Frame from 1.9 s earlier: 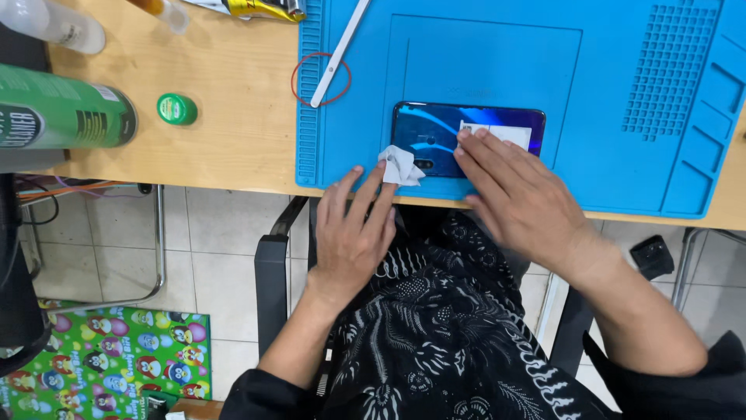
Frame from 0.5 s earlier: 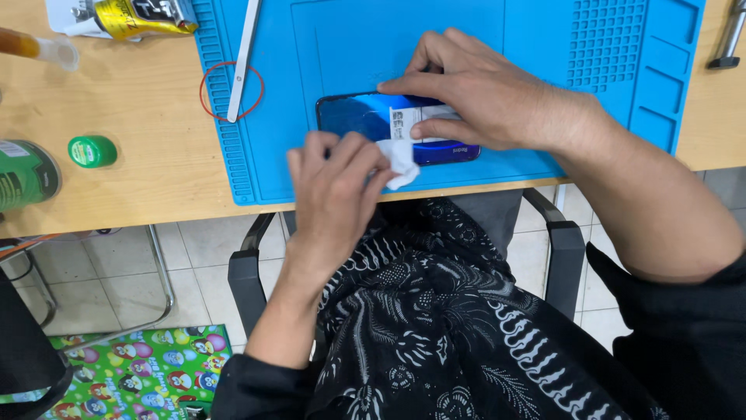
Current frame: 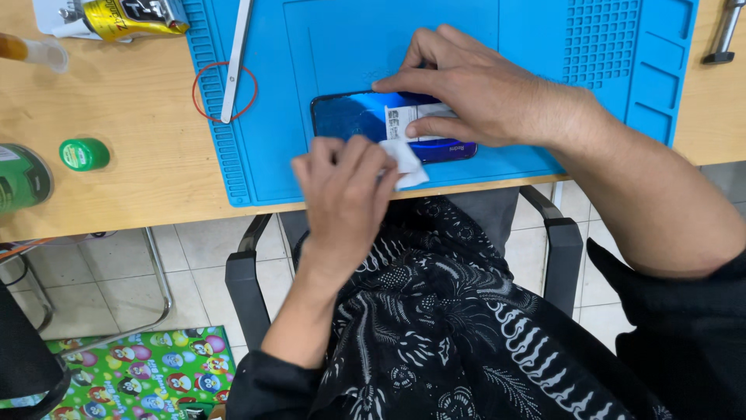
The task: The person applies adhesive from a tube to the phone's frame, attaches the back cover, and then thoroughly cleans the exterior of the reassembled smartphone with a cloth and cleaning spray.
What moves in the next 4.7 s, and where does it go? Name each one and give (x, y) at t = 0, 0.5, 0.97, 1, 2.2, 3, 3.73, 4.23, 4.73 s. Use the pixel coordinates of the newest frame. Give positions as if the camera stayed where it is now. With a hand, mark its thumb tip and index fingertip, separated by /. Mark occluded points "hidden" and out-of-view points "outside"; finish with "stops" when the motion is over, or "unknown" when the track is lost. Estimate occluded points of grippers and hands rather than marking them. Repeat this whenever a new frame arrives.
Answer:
white cleaning cloth: (403, 165) (438, 164) (317, 116) (317, 126) (379, 175) (342, 183) (371, 199) (414, 227) (402, 195)
green cleaner spray can: (22, 177) (22, 177) (22, 177) (22, 177) (22, 177) (22, 177) (22, 177) (22, 177) (139, 330)
left hand: (409, 164)/(384, 169) (451, 159)/(414, 147) (305, 140)/(305, 111) (303, 149)/(306, 119) (377, 194)/(370, 163) (346, 171)/(345, 168) (343, 208)/(332, 199) unknown
right hand: (412, 132)/(379, 78) (408, 134)/(374, 84) (407, 161)/(381, 130) (405, 166)/(381, 130) (404, 172)/(403, 168) (373, 180)/(366, 150) (396, 170)/(374, 142) (431, 228)/(425, 217) (423, 201)/(417, 174)

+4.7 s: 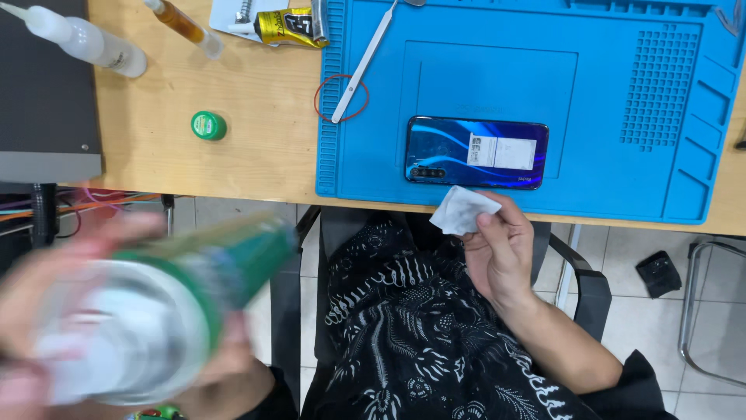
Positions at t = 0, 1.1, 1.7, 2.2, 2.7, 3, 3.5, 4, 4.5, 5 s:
white cleaning cloth: (463, 211) (473, 183) (508, 161) (474, 168) (439, 132) (520, 125) (449, 117) (443, 112) (420, 109) (469, 106)
green cleaner spray can: (181, 297) (418, 261) (258, 207) (113, 158) stops
left hand: (234, 303)/(84, 285) (459, 280)/(456, 241) unknown
right hand: (483, 218)/(479, 195) (501, 195)/(497, 165) (456, 228)/(489, 162) (432, 243)/(471, 165) (405, 226)/(434, 134) (468, 200)/(498, 122) (436, 191)/(434, 117) (436, 182)/(438, 109) (430, 128)/(418, 113) (480, 129)/(471, 110)

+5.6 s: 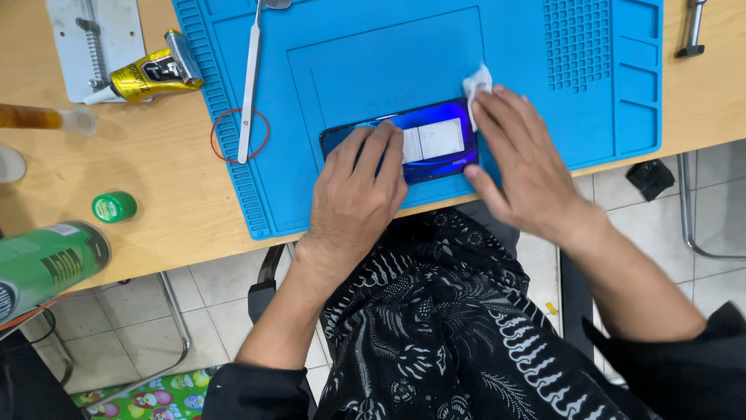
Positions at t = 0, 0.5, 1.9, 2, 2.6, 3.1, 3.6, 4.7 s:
white cleaning cloth: (477, 93) (486, 122) (430, 174) (416, 178) (334, 193) (359, 199) (332, 135) (342, 179)
left hand: (393, 155)/(400, 131) (387, 157)/(399, 130) (403, 153)/(432, 121) (401, 154)/(433, 112) (400, 147)/(428, 107) (353, 170)/(360, 154) (363, 182)/(335, 139) (388, 226)/(361, 183)
right hand: (467, 168)/(471, 106) (463, 201)/(477, 135) (421, 179)/(422, 181) (414, 182)/(413, 184) (345, 194)/(341, 193) (431, 162)/(412, 157) (440, 174)/(407, 158) (447, 168)/(414, 162)

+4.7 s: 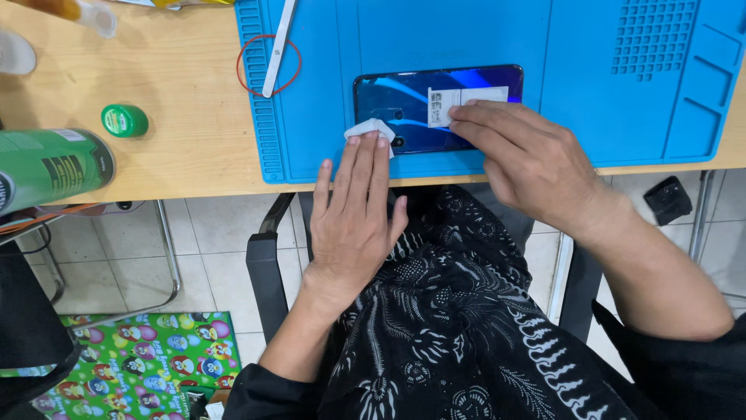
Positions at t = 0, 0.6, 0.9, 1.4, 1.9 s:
white cleaning cloth: (369, 134) (400, 138) (357, 99) (483, 78) (495, 182)
left hand: (409, 192)/(390, 141) (436, 198)/(418, 147) (434, 173)/(388, 103) (531, 167)/(503, 84) (470, 198)/(470, 193)
right hand: (485, 138)/(451, 127) (487, 141)/(454, 129) (503, 138)/(472, 123) (586, 108)/(611, 90) outside

